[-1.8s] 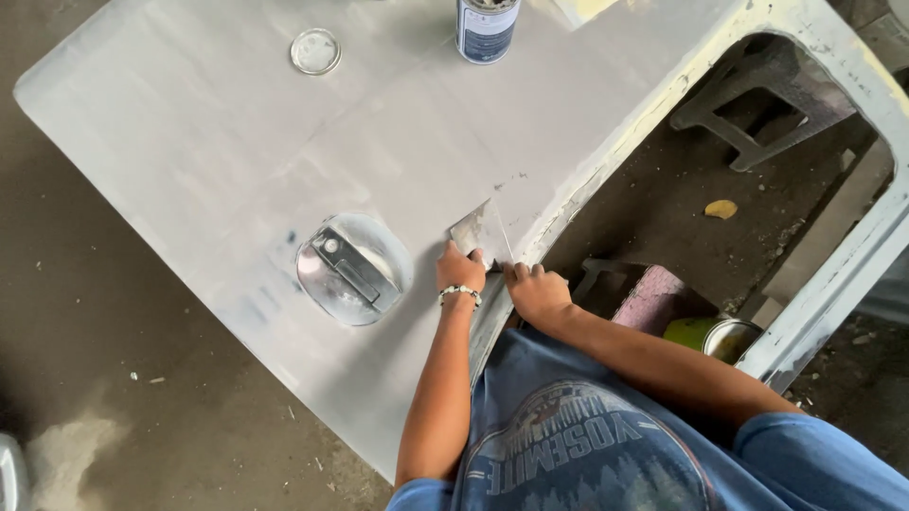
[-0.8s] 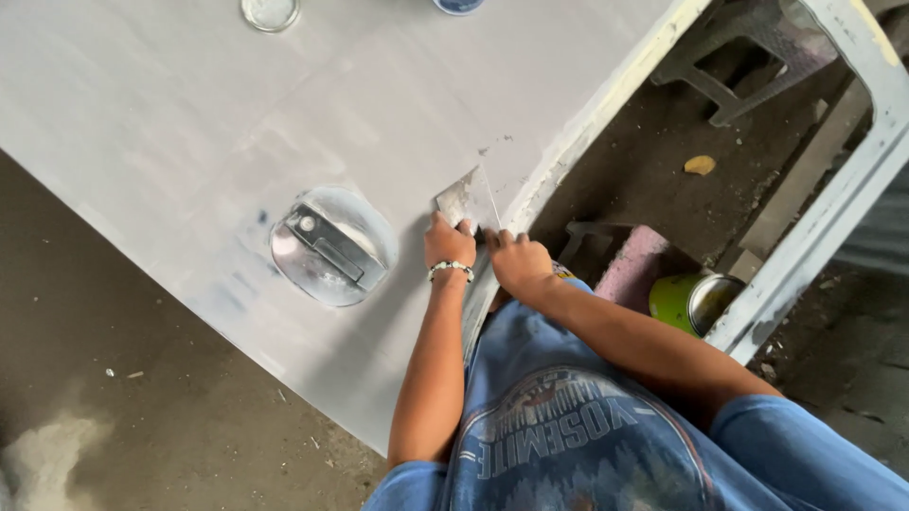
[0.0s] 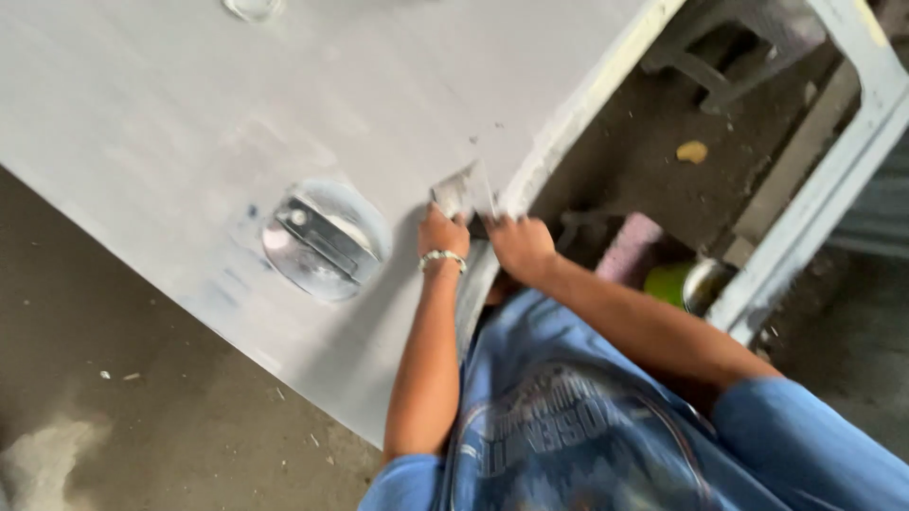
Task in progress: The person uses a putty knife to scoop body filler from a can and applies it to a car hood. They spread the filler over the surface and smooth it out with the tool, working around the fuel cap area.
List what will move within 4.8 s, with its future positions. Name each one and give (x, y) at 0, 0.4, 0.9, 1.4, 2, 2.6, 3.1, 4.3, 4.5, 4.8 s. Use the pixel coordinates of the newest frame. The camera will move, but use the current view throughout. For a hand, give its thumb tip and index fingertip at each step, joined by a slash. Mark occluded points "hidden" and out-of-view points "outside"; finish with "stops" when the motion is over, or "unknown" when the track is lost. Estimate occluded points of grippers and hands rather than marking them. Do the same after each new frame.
steel putty scraper with dried filler specks: (464, 193) (477, 203) (481, 207) (479, 206) (474, 206) (473, 207) (466, 212) (472, 213) (465, 227) (475, 215)
dark mottled steel putty scraper: (481, 227) (489, 239) (492, 244) (490, 242) (483, 239) stops
left hand: (465, 214)/(447, 212) (470, 219)/(452, 215) (473, 228)/(454, 226) (472, 223)/(457, 230) (472, 227)/(458, 237) (474, 229)/(459, 237) (473, 240)/(459, 247) (478, 237)/(467, 249) stops
right hand: (501, 232)/(488, 206) (506, 250)/(494, 224) (511, 258)/(498, 231) (507, 261)/(499, 232) (505, 283)/(492, 227) (499, 240)/(496, 215) (502, 246)/(499, 220) (493, 252)/(495, 222) (500, 226)/(501, 200) (498, 247)/(494, 220)

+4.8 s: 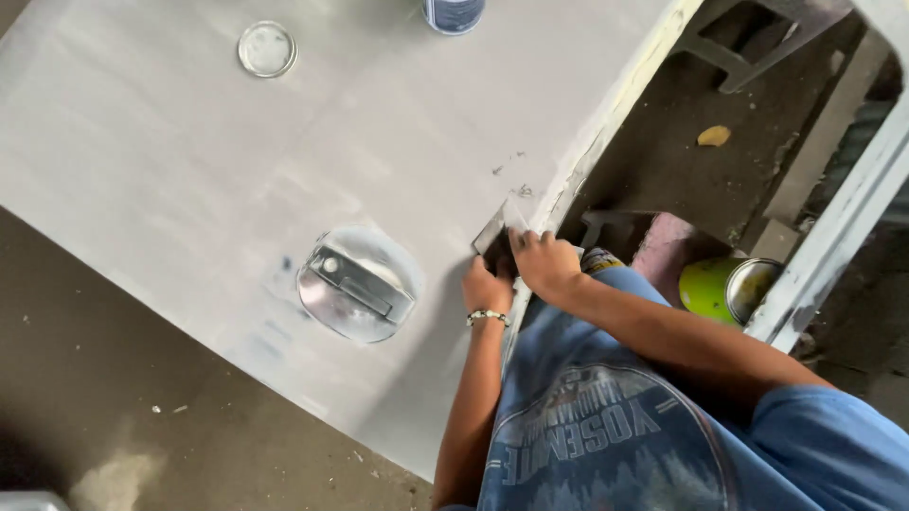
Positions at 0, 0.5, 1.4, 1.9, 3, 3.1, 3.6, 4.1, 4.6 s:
dark mottled steel putty scraper: (508, 253) (506, 254) (504, 253) (503, 246) (520, 265) (522, 265) (520, 251) (521, 250) (522, 257)
left hand: (506, 255)/(495, 266) (505, 254)/(493, 263) (500, 255)/(487, 261) (499, 252)/(489, 258) (506, 252)/(467, 238) (505, 249)/(465, 234) (500, 249)/(463, 234) (489, 246)/(462, 229) (498, 246)/(465, 228)

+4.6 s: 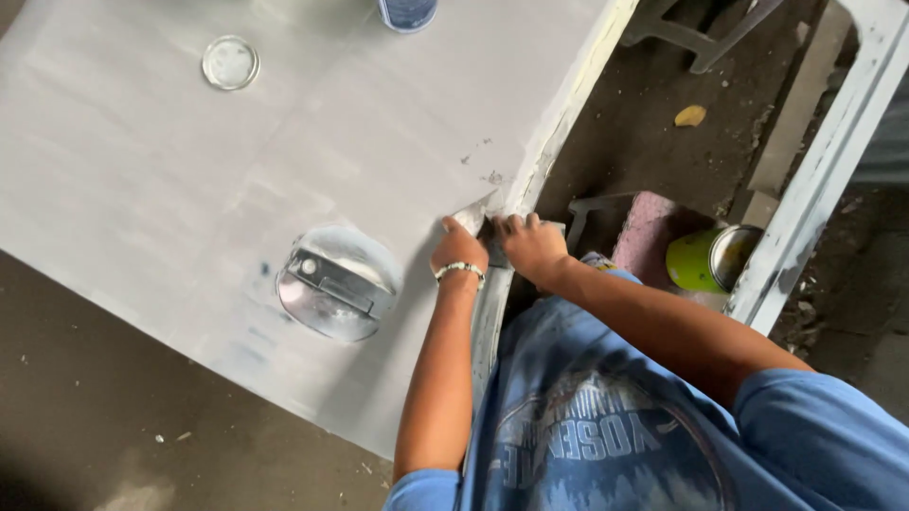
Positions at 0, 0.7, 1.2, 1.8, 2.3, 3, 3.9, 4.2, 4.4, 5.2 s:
steel putty scraper with dried filler specks: (473, 217) (464, 213) (465, 220) (471, 225) (471, 220) (463, 219) (463, 215) (468, 211) (483, 225) (583, 214)
dark mottled steel putty scraper: (497, 244) (488, 233) (487, 231) (491, 247) (492, 241) (488, 225) (483, 235) (509, 207) (567, 213) (607, 171)
left hand: (473, 235)/(439, 221) (470, 232)/(440, 221) (467, 238)/(441, 224) (471, 241)/(445, 226) (470, 232)/(442, 221) (473, 225)/(436, 212) (467, 236)/(434, 224) (474, 224)/(458, 224) (482, 225)/(475, 223) (477, 188)/(429, 156)
right hand: (510, 246)/(497, 216) (504, 240)/(499, 221) (506, 241)/(501, 219) (510, 245)/(505, 221) (508, 245)/(505, 222) (503, 234)/(504, 213) (501, 229)/(499, 206) (546, 188)/(540, 177) (565, 201)/(574, 188) (626, 167)/(621, 187)

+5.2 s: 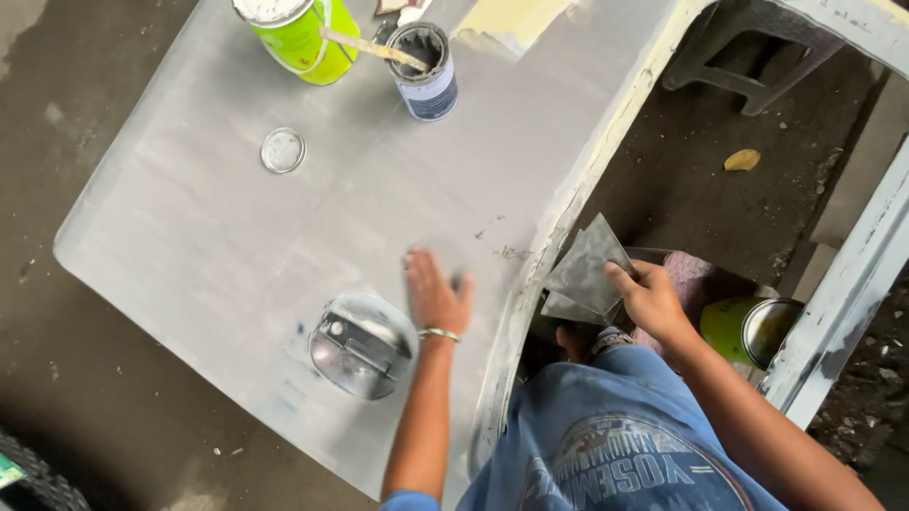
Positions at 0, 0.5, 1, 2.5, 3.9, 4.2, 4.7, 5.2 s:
steel putty scraper with dried filler specks: (568, 305) (595, 283) (598, 318) (512, 319) (468, 347) (426, 350) (460, 331) (494, 251)
dark mottled steel putty scraper: (591, 265) (627, 237) (607, 266) (527, 243) (487, 351) (461, 377) (484, 302) (507, 127)
left hand: (471, 276)/(427, 247) (644, 331)/(644, 290) (555, 296)/(554, 286) (496, 338)/(492, 294) (488, 357)/(465, 336) (440, 365)/(427, 339) (446, 345)/(449, 332) (472, 249)/(475, 252)
right hand: (607, 265)/(606, 280) (655, 245)/(643, 249) (628, 264)/(619, 267) (508, 229)/(514, 227) (491, 351)/(471, 334) (468, 383)/(438, 357) (475, 290)/(468, 288) (463, 88)/(453, 89)

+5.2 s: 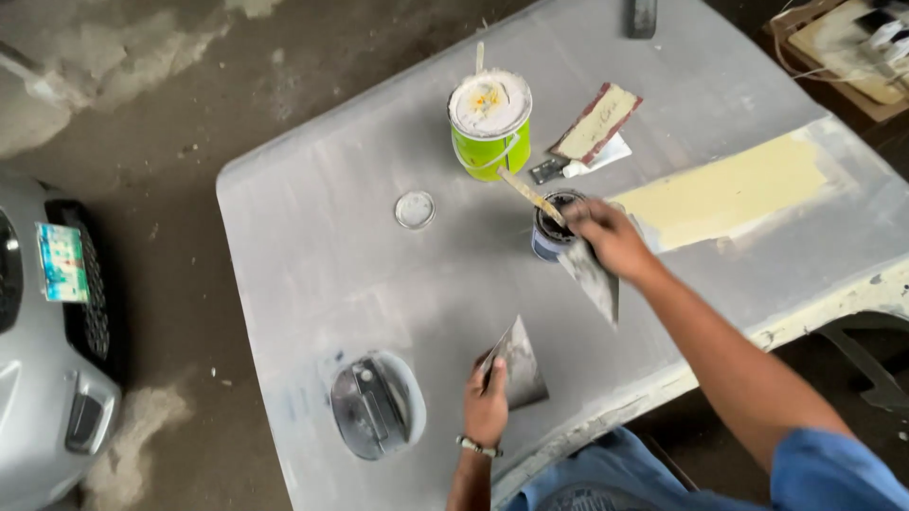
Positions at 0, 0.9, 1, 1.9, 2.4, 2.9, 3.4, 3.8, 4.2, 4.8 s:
steel putty scraper with dried filler specks: (516, 368) (556, 314) (558, 311) (530, 266) (532, 243) (537, 225) (537, 224) (540, 221) (529, 223) (541, 223)
dark mottled steel putty scraper: (594, 278) (650, 247) (653, 252) (683, 265) (710, 241) (703, 314) (681, 329) (719, 313) (641, 276) (617, 382)
wooden stir stick: (533, 197) (627, 196) (627, 202) (650, 207) (665, 182) (636, 230) (631, 254) (668, 215) (610, 209) (639, 205)
left hand: (498, 356)/(501, 355) (525, 307)/(535, 330) (528, 300)/(538, 324) (498, 256)/(506, 256) (496, 232)/(509, 233) (496, 215)/(512, 213) (501, 213)/(514, 211) (505, 207)/(514, 210) (494, 205)/(504, 210) (501, 199)/(519, 197)
right hand: (577, 225)/(569, 216) (639, 187)/(636, 193) (642, 191)/(638, 194) (698, 201)/(691, 200) (725, 175)/(722, 173) (678, 237)/(663, 224) (670, 281)/(641, 270) (704, 246)/(688, 228) (622, 219)/(612, 213) (617, 331)/(601, 355)

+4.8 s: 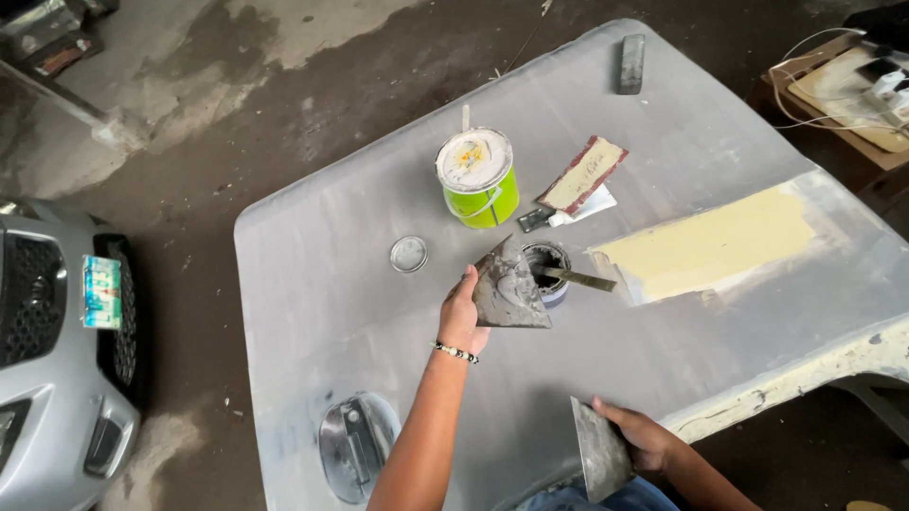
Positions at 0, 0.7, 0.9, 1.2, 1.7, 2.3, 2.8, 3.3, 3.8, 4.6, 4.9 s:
steel putty scraper with dried filler specks: (508, 290) (496, 378) (445, 397) (416, 429) outside outside (325, 492) (373, 417) (369, 426) (354, 461) (354, 480)
dark mottled steel putty scraper: (601, 450) (536, 363) (536, 434) (497, 448) (431, 462) outside (415, 477) (392, 348) (368, 310) (379, 356) (397, 400)
left hand: (469, 268)/(489, 265) (460, 367)/(474, 383) (405, 398)/(427, 414) (398, 452)/(410, 434) outside outside/(345, 497) (320, 509)/(324, 483) (370, 433)/(373, 420) (345, 437)/(365, 428) (332, 472)/(355, 465) (329, 491)/(355, 476)
right hand: (597, 396)/(587, 419) (554, 360)/(528, 345) (556, 406)/(542, 405) (517, 440)/(506, 414) (441, 451)/(441, 420) outside/(438, 501) (419, 472)/(412, 453) (393, 345)/(391, 332) (374, 310)/(374, 306) (392, 357)/(383, 353) (411, 403)/(401, 396)

